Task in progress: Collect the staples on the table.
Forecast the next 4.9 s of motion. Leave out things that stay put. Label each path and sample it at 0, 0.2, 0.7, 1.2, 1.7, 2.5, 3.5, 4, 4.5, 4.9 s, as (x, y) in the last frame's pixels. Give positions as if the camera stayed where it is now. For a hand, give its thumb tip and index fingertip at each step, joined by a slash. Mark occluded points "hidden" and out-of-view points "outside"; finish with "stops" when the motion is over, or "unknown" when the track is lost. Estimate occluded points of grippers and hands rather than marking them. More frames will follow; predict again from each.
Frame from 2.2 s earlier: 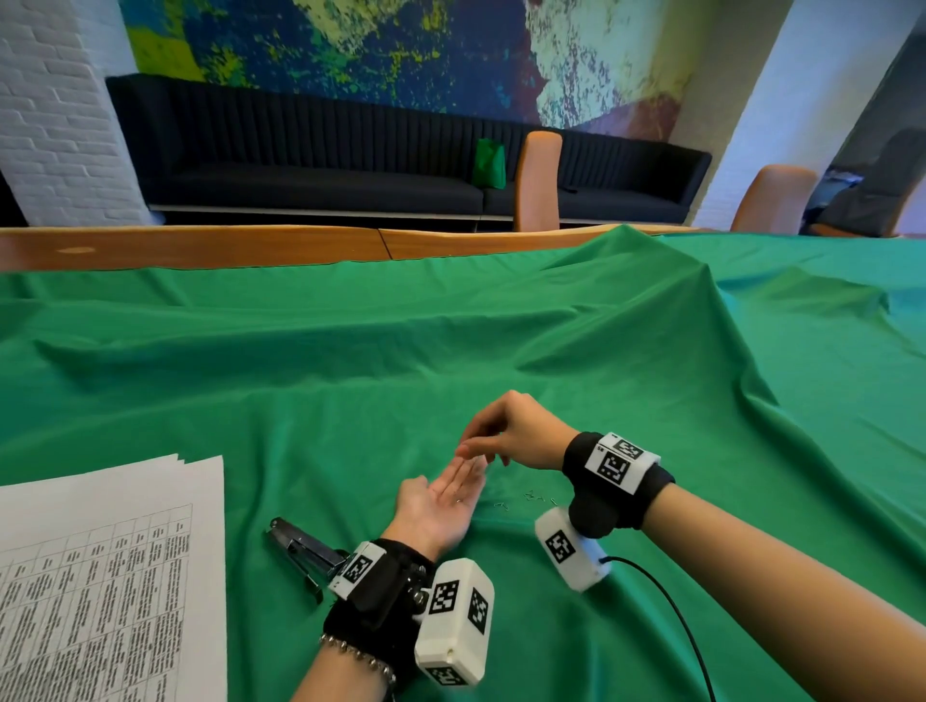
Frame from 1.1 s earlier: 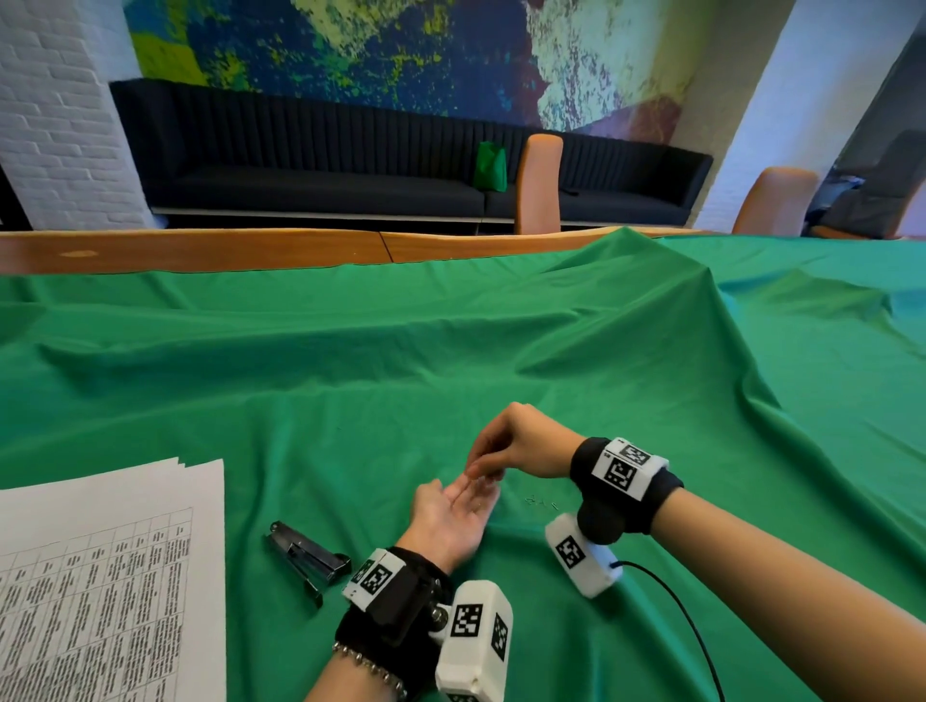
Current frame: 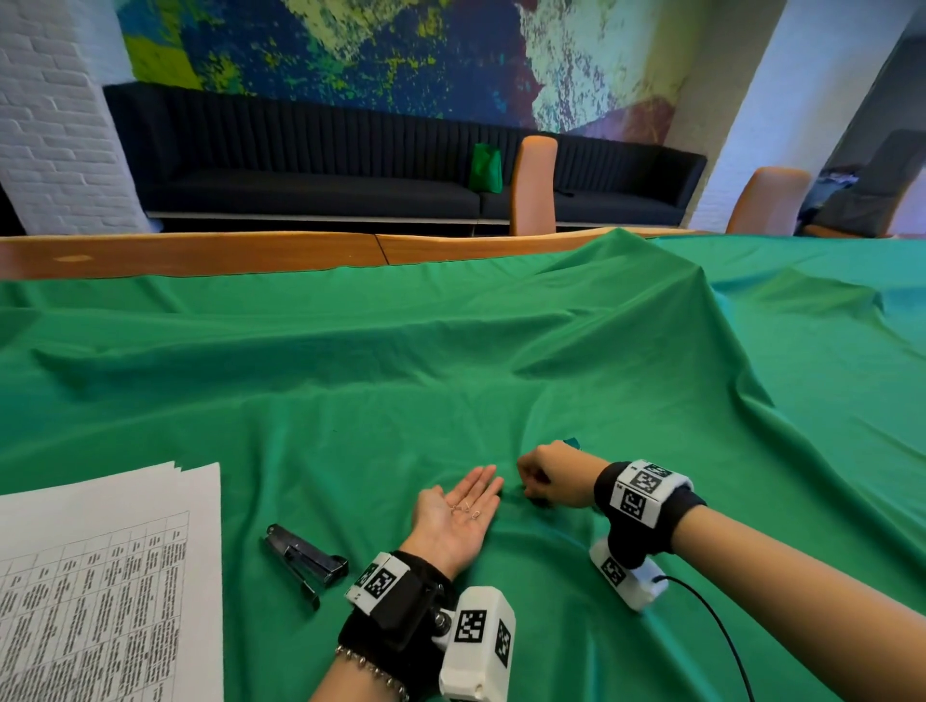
small metal staples: (466, 511) (470, 513) (477, 514) (471, 511) (477, 514) (457, 506) (431, 494) (434, 493) (432, 491) (464, 504)
left hand: (440, 488)/(490, 479) (445, 487)/(496, 482) (454, 484)/(501, 475) (444, 487)/(493, 469) (447, 491)/(498, 477) (430, 486)/(482, 471) (406, 475)/(455, 455) (407, 475)/(455, 455) (402, 473)/(451, 452) (438, 478)/(483, 466)
right hand: (527, 487)/(533, 491) (499, 471)/(507, 470) (487, 476)/(485, 475) (537, 502)/(545, 492) (535, 510)/(540, 508) (539, 503)/(549, 490) (521, 522)/(528, 513) (544, 506)/(535, 495) (537, 490)/(540, 486) (468, 456)/(468, 457)

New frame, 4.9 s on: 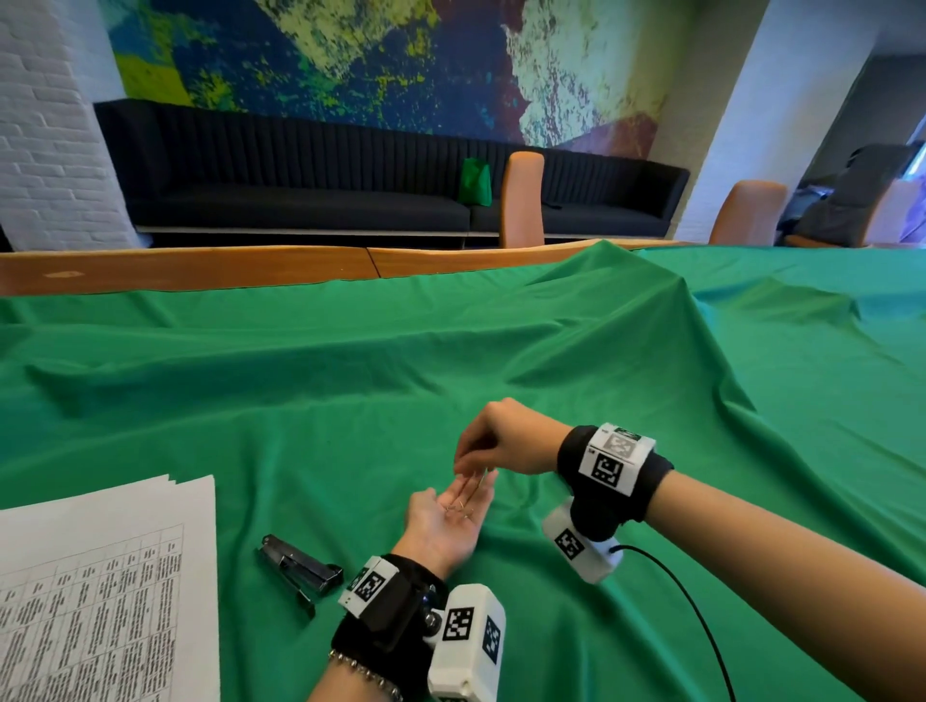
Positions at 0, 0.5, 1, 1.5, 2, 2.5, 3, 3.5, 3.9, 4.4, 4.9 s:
small metal staples: (457, 511) (460, 512) (438, 507) (424, 500) (449, 506) (446, 510) (443, 510) (548, 589) outside outside hidden
left hand: (431, 487)/(475, 474) (439, 488)/(484, 480) (412, 488)/(459, 468) (396, 484)/(442, 462) (431, 484)/(469, 478) (420, 490)/(465, 469) (419, 491)/(470, 478) (512, 557)/(579, 547) outside outside outside
right hand: (460, 463)/(460, 464) (462, 480)/(473, 476) (522, 514)/(536, 498) (517, 471)/(525, 472) (450, 482)/(446, 482) (472, 433)/(474, 449) (574, 460)/(568, 475) (658, 515)/(648, 537) (833, 610)/(834, 650) outside outside

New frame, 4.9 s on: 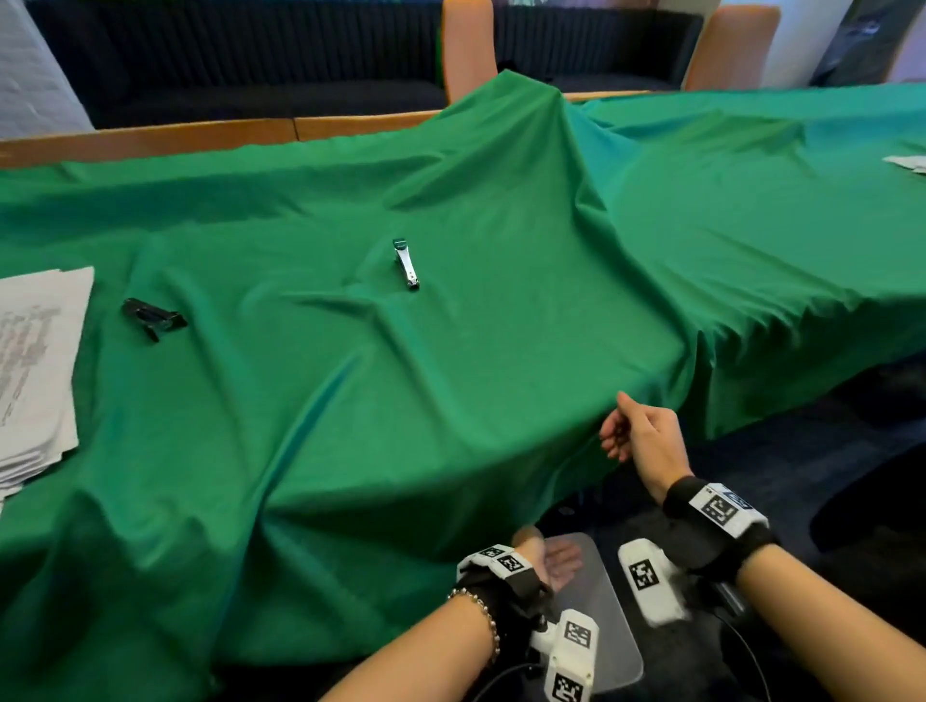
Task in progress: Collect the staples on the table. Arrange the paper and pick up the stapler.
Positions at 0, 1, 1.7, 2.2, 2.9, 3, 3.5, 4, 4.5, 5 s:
thick stack of printed paper: (36, 369) (36, 369) (36, 369) (36, 369) (36, 369) (36, 369) (12, 419) (23, 428) (35, 432) outside
left hand: (530, 532)/(575, 554) (569, 504)/(557, 552) (552, 468)/(571, 501) (192, 300)/(183, 311) outside outside outside outside outside outside
right hand: (620, 395)/(606, 434) (631, 392)/(612, 437) (603, 321)/(586, 373) (309, 198)/(303, 236) (66, 306)/(73, 317) (58, 316)/(72, 326) (47, 338)/(56, 339) (54, 338)/(72, 344) (37, 342)/(24, 345) (113, 302)/(129, 323)

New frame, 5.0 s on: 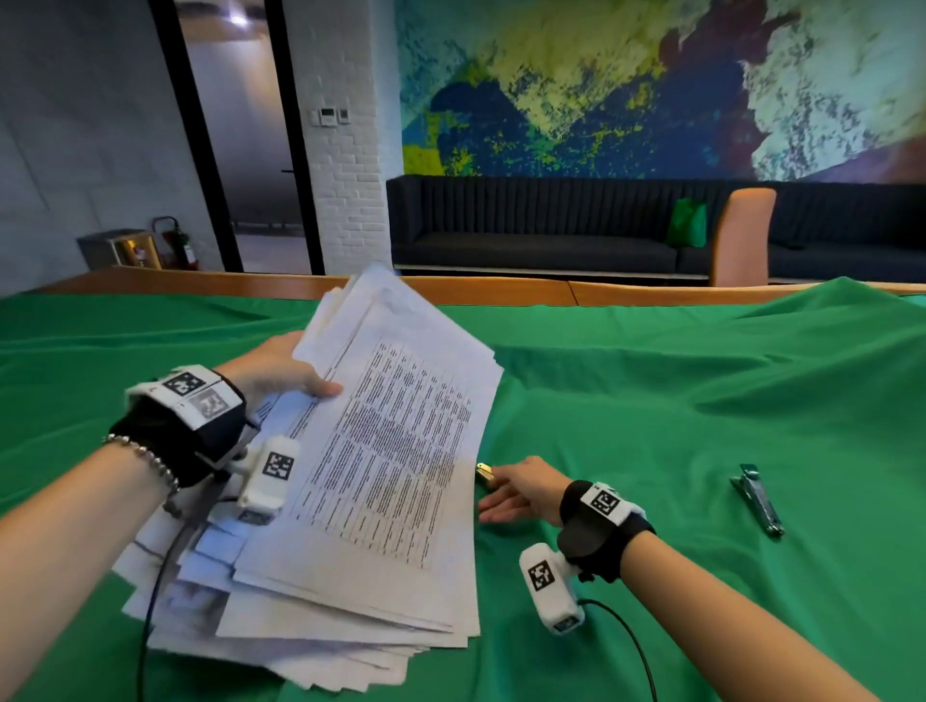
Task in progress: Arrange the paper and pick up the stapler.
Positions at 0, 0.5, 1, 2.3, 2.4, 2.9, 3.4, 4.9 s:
thick stack of printed paper: (369, 463) (410, 384) (493, 361) (540, 387) (532, 387) (530, 357) (530, 407) (542, 406)
left hand: (338, 393)/(341, 352) (390, 325)/(387, 279) (453, 314)/(443, 263) (438, 330)/(437, 327) (436, 325)/(433, 323) (445, 315)/(432, 299) (477, 353)/(442, 335) (473, 320)/(448, 298)
right hand: (489, 472)/(489, 491) (539, 452)/(536, 459) (564, 410)/(563, 394) (601, 392)/(611, 373) (593, 389)/(601, 370) (588, 363)/(596, 353) (576, 394)/(586, 381) (610, 392)/(605, 363)

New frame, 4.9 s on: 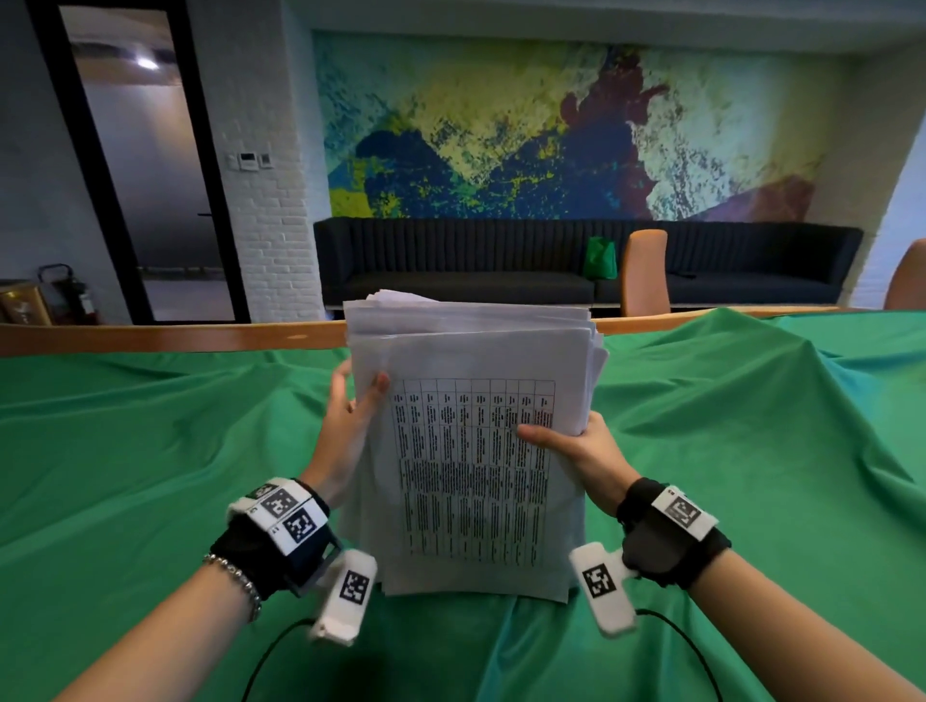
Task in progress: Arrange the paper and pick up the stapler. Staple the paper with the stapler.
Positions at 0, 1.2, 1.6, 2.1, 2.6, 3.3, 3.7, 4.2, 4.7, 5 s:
thick stack of printed paper: (470, 452) (468, 462) (468, 438) (479, 425) (464, 457) (467, 463) (436, 475) (418, 595) (454, 586) (455, 587)
left hand: (392, 377)/(371, 352) (365, 490)/(375, 480) (396, 414)/(392, 415) (422, 415)/(414, 385) (404, 364)/(388, 359) (392, 495)/(390, 450) (368, 469)/(366, 455) (346, 607)/(348, 591) (390, 594)/(385, 573) (393, 541)/(374, 531)
right hand: (528, 436)/(525, 405) (513, 463)/(525, 443) (520, 416)/(524, 407) (521, 415)/(525, 404) (513, 415)/(514, 393) (528, 523)/(520, 493) (505, 488)/(508, 468) (502, 619)/(497, 586) (535, 599)/(547, 583) (554, 511)/(568, 514)

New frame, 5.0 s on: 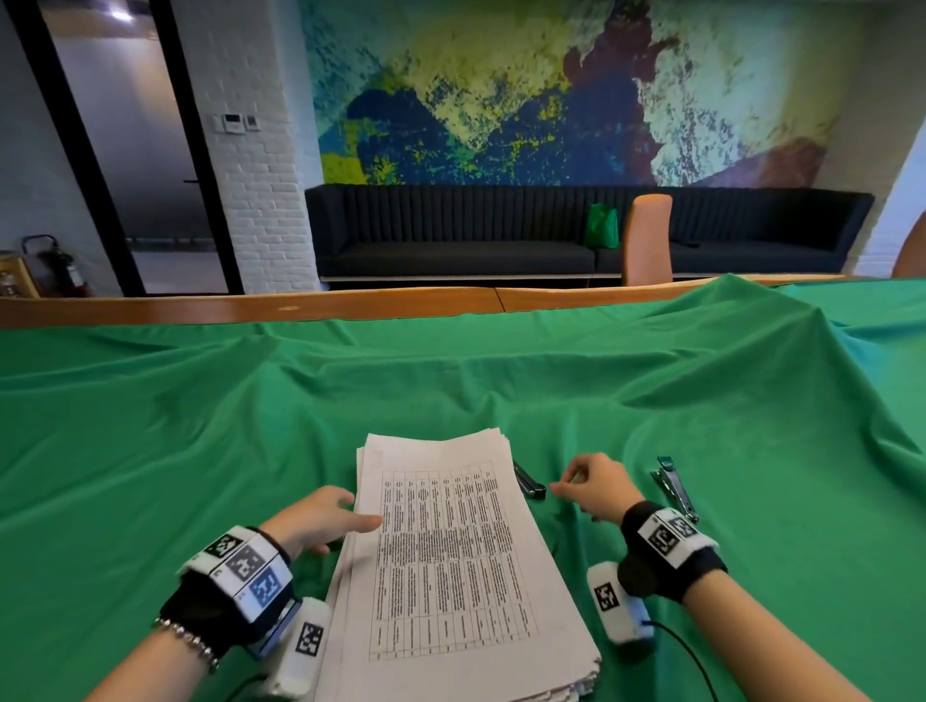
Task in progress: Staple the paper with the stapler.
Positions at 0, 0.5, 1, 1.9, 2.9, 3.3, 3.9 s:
small black stapler: (528, 482) (525, 472) (544, 436) hidden hidden hidden hidden
thin set of printed sheets: hidden hidden hidden (452, 509) (447, 442) (458, 462) (474, 436)
left hand: (384, 517)/(365, 507) (384, 559)/(370, 516) (393, 547)/(378, 499) (386, 417)/(393, 418) (377, 372)/(380, 363) (372, 383)/(358, 357) (403, 371)/(418, 365)
right hand: (551, 485)/(565, 488) (535, 486)/(554, 487) (544, 436)/(557, 447) (493, 425)/(494, 414) (507, 395)/(508, 371) (506, 394)/(505, 372) (533, 350)/(528, 335)

